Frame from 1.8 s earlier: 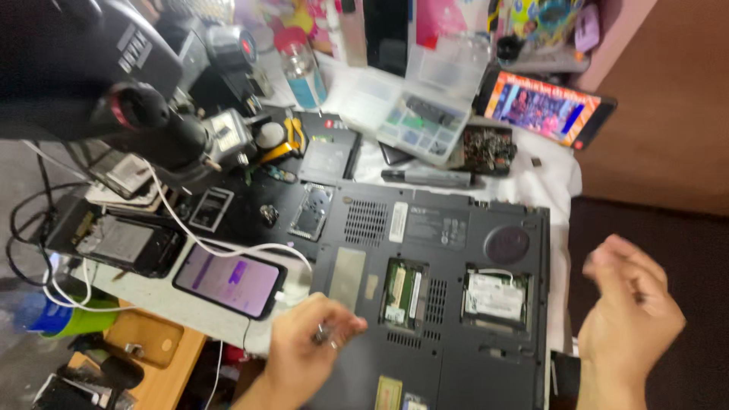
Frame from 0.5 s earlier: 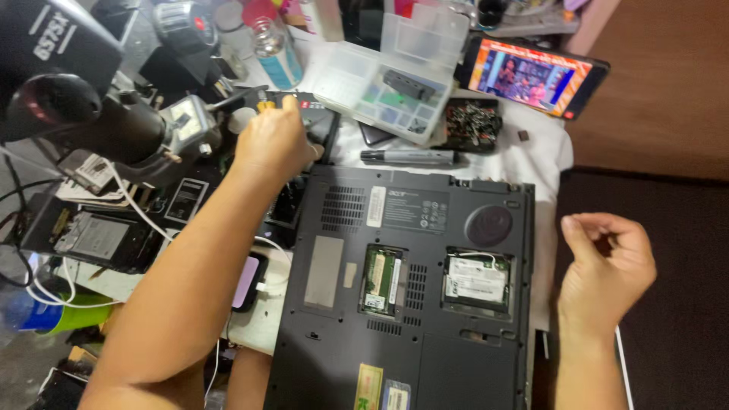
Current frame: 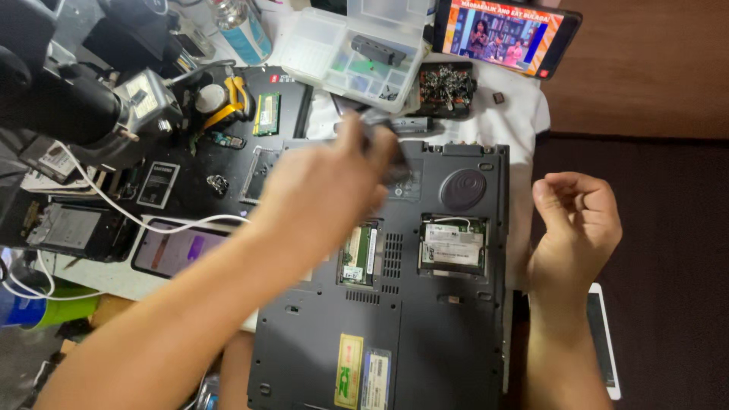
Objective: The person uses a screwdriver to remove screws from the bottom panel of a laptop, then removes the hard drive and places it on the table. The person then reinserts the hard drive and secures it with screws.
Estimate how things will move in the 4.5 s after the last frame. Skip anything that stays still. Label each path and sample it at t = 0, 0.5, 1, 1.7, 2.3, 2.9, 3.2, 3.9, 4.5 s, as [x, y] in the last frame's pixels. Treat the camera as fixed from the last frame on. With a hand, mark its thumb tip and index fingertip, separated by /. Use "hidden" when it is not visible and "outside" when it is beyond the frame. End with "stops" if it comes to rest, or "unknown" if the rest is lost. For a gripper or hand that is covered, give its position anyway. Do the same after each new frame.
silver precision screwdriver: hidden [470, 215] [470, 120] [505, 161] [432, 145] [405, 192] [409, 199] [415, 205] [416, 208]
small black laptop cover panel: [385, 154] [446, 167] [459, 203] [471, 242] [476, 206] [452, 238] [453, 241] stops
left hand: [378, 197]/[371, 136] [436, 205]/[448, 172] [467, 157]/[461, 126] [482, 209]/[481, 196] [449, 177]/[446, 176] [416, 231]/[418, 206] [420, 234]/[423, 211] stops
right hand: [542, 186]/[553, 184] [499, 212]/[497, 197] [503, 215]/[501, 202] [507, 213]/[505, 202] [531, 196]/[523, 181] [479, 224]/[486, 201] [479, 229]/[487, 205] [478, 233]/[486, 213] [477, 235]/[485, 215]

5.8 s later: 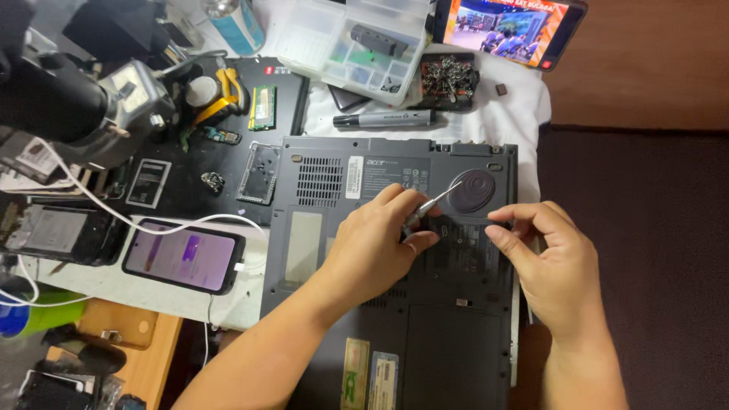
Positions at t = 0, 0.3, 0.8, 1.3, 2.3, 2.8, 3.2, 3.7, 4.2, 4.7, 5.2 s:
silver precision screwdriver: [425, 208] [423, 222] [429, 228] [427, 224] [424, 224] [427, 221] [426, 218] [436, 222] [438, 223] [439, 220] [441, 214]
small black laptop cover panel: [464, 247] [465, 260] [464, 265] [464, 261] [463, 266] [463, 264] [462, 264] [466, 264] [467, 262] [468, 261] [469, 256]
left hand: [435, 238]/[432, 211] [433, 248]/[431, 223] [433, 244]/[438, 226] [433, 243]/[436, 225] [426, 247]/[429, 228] [426, 244]/[427, 228] [432, 236]/[427, 225] [435, 236]/[417, 236] [440, 240]/[426, 233] [435, 241]/[428, 232] [438, 241]/[432, 224]
right hand: [486, 231]/[493, 217] [492, 245]/[499, 231] [495, 241]/[497, 233] [496, 234]/[498, 229] [490, 335]/[494, 249] [491, 319]/[502, 241] [494, 318]/[507, 240] [494, 318]/[511, 255] [496, 312]/[512, 251] [495, 307]/[515, 235] [486, 283]/[505, 222]

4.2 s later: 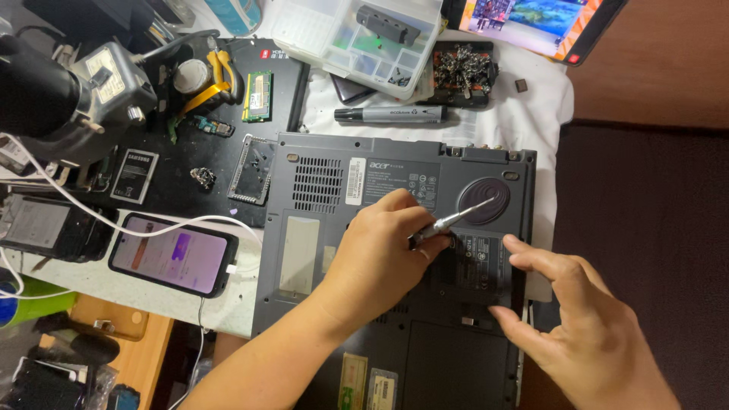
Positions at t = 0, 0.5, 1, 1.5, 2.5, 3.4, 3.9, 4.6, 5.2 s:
silver precision screwdriver: [444, 223] [446, 220] [448, 213] [444, 209] [449, 189] [392, 157] [408, 250] [419, 251] hidden
small black laptop cover panel: [473, 264] [474, 264] [475, 258] [474, 252] [476, 237] [469, 217] [454, 211] stops
dark gray Acer laptop: [395, 297] [395, 297] [395, 297] [395, 297] [403, 286] [399, 270] stops
left hand: [445, 241]/[431, 233] [441, 242]/[433, 232] [444, 241]/[437, 223] [451, 241]/[439, 217] [443, 248]/[452, 200] [378, 187]/[402, 140] [379, 277]/[398, 257] [378, 279]/[400, 252] [400, 263]/[399, 253]
right hand: [501, 316]/[521, 255] [499, 311]/[526, 237] [491, 285]/[515, 222] [493, 253]/[498, 234] [474, 251]/[483, 243] [470, 225]/[471, 218] [444, 225]/[427, 222] [453, 231]/[426, 233] [459, 235]/[435, 228]

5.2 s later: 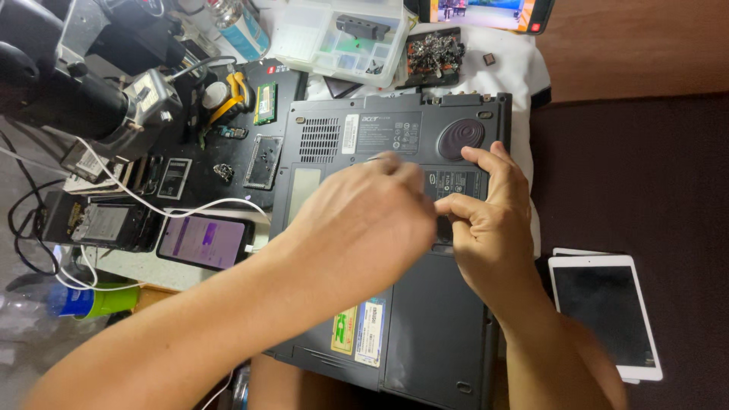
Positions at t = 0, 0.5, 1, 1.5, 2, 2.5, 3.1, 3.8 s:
small black laptop cover panel: [453, 191] [462, 198] [463, 194] [464, 193] [459, 182] [466, 194] [464, 189] [465, 181]
left hand: [393, 236]/[392, 228] [419, 254]/[427, 243] [404, 215]/[409, 198] [428, 222]/[426, 203] [419, 229]/[407, 229] [407, 219]/[408, 220] [410, 197]/[403, 197] [417, 229]/[414, 222]
right hand: [461, 217]/[436, 211] [441, 200]/[440, 182] [449, 201]/[456, 174] [448, 197]/[453, 186] [452, 198]/[453, 189] [461, 205]/[470, 187] [461, 190]/[463, 175] [463, 196]/[465, 179]

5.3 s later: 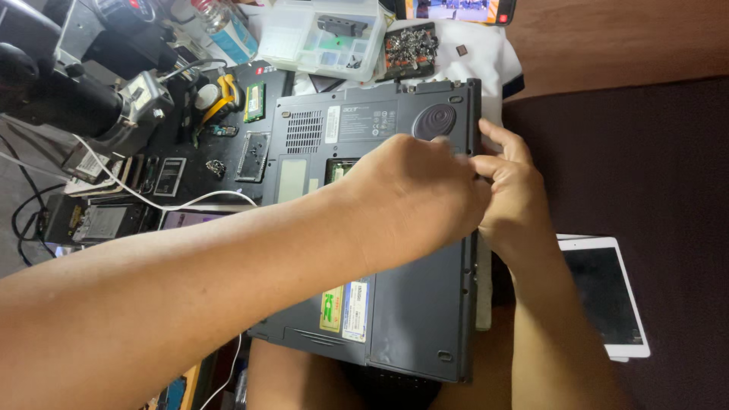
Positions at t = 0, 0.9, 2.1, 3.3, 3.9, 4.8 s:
dark gray Acer laptop: [371, 224] [372, 224] [368, 223] [371, 219] [385, 223] [393, 224]
left hand: [444, 203]/[447, 199] [447, 201]/[463, 170] [404, 220]/[391, 228] [429, 154]/[417, 138] [464, 191]/[446, 185] [480, 195]/[458, 191]
right hand: [448, 190]/[448, 168] [462, 185]/[460, 185] [460, 206]/[448, 197] [444, 203]/[448, 194] [487, 172]/[493, 159] outside

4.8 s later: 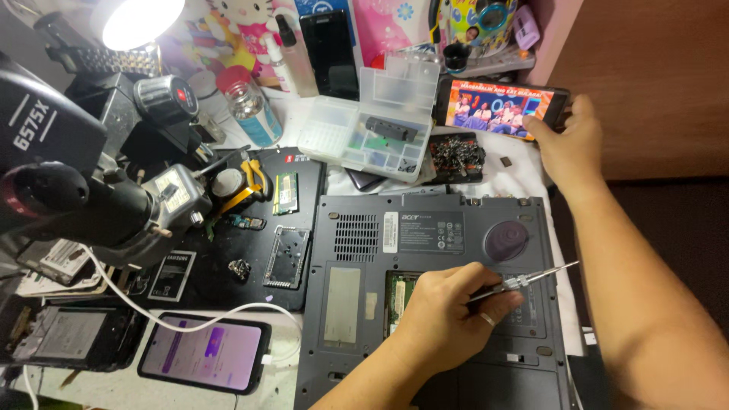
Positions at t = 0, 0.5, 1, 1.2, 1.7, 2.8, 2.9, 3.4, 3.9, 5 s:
right hand: [520, 112]/[548, 98] [522, 111]/[547, 97] [523, 114]/[548, 98] [522, 112]/[549, 99] [567, 109]/[603, 94] [522, 114]/[541, 111] stops

